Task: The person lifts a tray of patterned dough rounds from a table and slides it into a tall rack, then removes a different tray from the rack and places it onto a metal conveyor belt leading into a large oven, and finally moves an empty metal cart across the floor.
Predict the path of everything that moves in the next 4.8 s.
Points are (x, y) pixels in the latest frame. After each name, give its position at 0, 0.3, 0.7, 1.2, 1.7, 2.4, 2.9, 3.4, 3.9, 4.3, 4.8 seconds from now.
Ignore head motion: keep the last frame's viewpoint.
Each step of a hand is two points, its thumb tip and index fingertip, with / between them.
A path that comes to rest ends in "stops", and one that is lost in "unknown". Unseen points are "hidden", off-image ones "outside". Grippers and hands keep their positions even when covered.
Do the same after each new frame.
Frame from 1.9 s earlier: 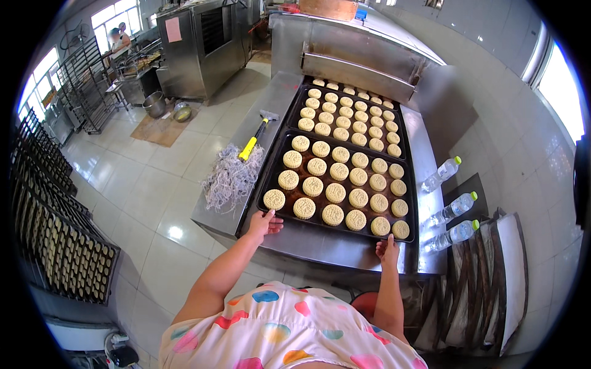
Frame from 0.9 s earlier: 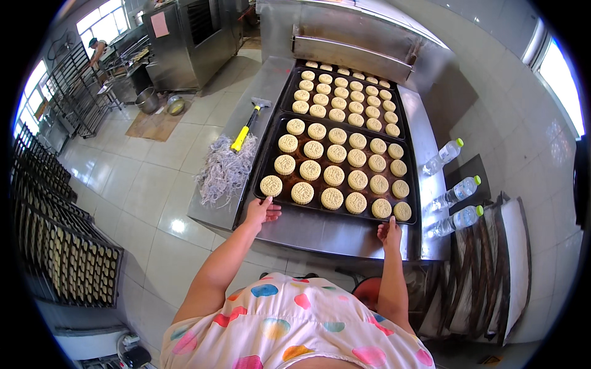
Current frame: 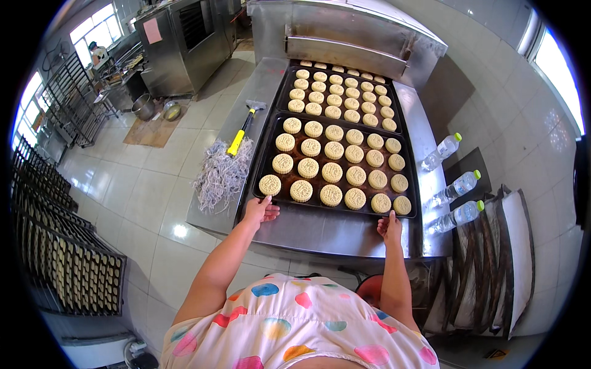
black tray of dough rounds: (333, 161) (334, 161) (333, 164) (337, 148) stops
left hand: (270, 196)/(271, 204) (270, 194)/(271, 202) (272, 195)/(270, 205) (252, 217)/(248, 211) stops
right hand: (394, 210)/(385, 217) (394, 209)/(384, 216) (392, 210)/(382, 217) (373, 232)/(374, 235) stops

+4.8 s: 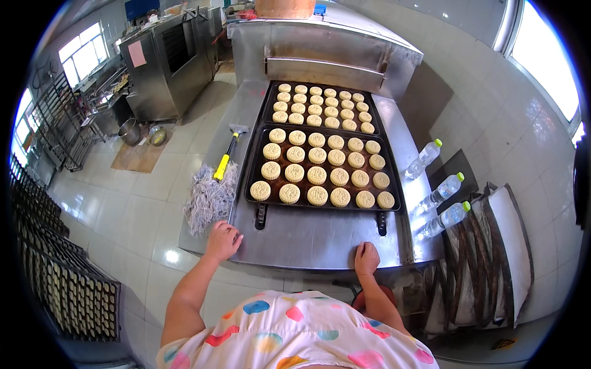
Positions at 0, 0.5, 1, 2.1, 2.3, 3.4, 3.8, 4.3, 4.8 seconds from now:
left hand: (241, 237)/(236, 235) (241, 237)/(236, 236) (241, 237)/(236, 236) (241, 237)/(236, 236) (240, 236)/(236, 235) (238, 237)/(235, 237) (237, 239)/(234, 238) (242, 238)/(237, 235) (219, 326)/(215, 314)
right hand: (363, 243)/(365, 247) (363, 244)/(364, 247) (363, 244)/(364, 248) (363, 244)/(365, 248) (363, 244)/(365, 248) (362, 247)/(363, 250) (360, 251)/(361, 254) (362, 246)/(363, 249) (299, 280)/(301, 282)

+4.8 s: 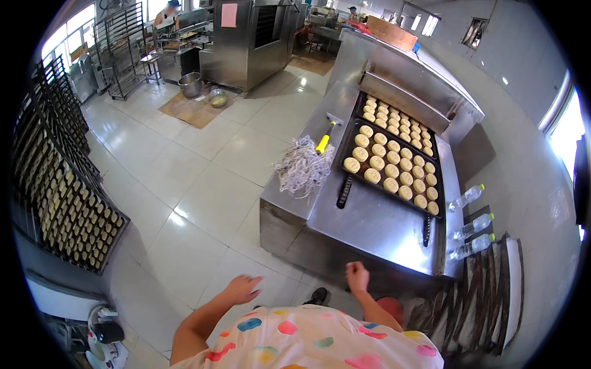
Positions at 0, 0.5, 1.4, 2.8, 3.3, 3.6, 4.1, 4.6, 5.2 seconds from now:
black tray of dough rounds: hidden (54, 200) (54, 200) (51, 200) (52, 210) (59, 214) (70, 245) (110, 248) (193, 293)
left hand: (259, 291)/(260, 278) (188, 299)/(185, 296) (104, 289)/(106, 288) (50, 242)/(51, 242) (42, 253)/(49, 253) (44, 254)/(52, 264) (52, 278)/(61, 282) (68, 239)/(78, 241) (118, 202)/(134, 206)
right hand: (350, 265)/(350, 267) (232, 253)/(233, 255) (126, 222)/(128, 226) (74, 191)/(75, 191) (78, 176)/(81, 183) (83, 175)/(89, 184) (101, 211)/(113, 227) (175, 270)/(184, 285) outside/(256, 367)

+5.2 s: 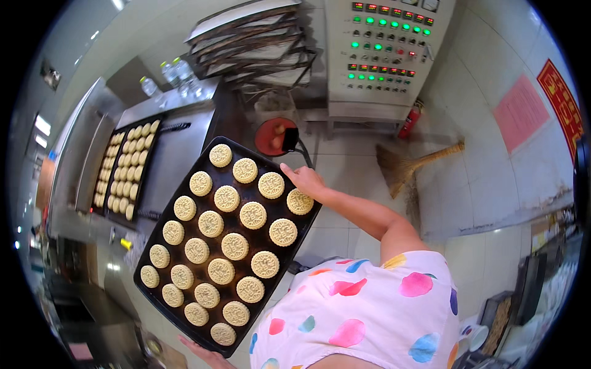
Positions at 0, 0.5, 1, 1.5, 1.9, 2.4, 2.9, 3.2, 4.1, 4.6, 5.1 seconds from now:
black tray of dough rounds: (224, 240) (230, 274) (191, 292) (181, 299) (174, 299) (167, 297) (170, 296) (168, 303) (160, 361) outside outside
patterned dough round: (173, 295) (173, 295) (173, 295) (173, 295) (173, 295) (173, 295) (173, 295) (173, 295) (172, 324) (172, 324) (164, 339)
patterned dough round: (196, 314) (196, 314) (196, 314) (196, 314) (196, 314) (196, 314) (196, 314) (196, 314) (196, 314) (196, 314) (193, 340)
left hand: (181, 338)/(186, 327) (178, 335)/(180, 323) (202, 365)/(208, 352) (195, 361)/(205, 349) (187, 358)/(198, 349) (184, 358)/(194, 348) (187, 354)/(196, 349) (205, 366)/(213, 360) outside/(237, 368) stops
right hand: (281, 167)/(293, 182) (295, 186)/(307, 199) (255, 178)/(273, 186) (245, 181)/(257, 182) (236, 180)/(250, 178) (230, 178)/(244, 176) (227, 177)/(240, 174) (231, 178)/(242, 176) (173, 338)/(155, 324) (178, 335)/(163, 325) (190, 355)/(174, 342)

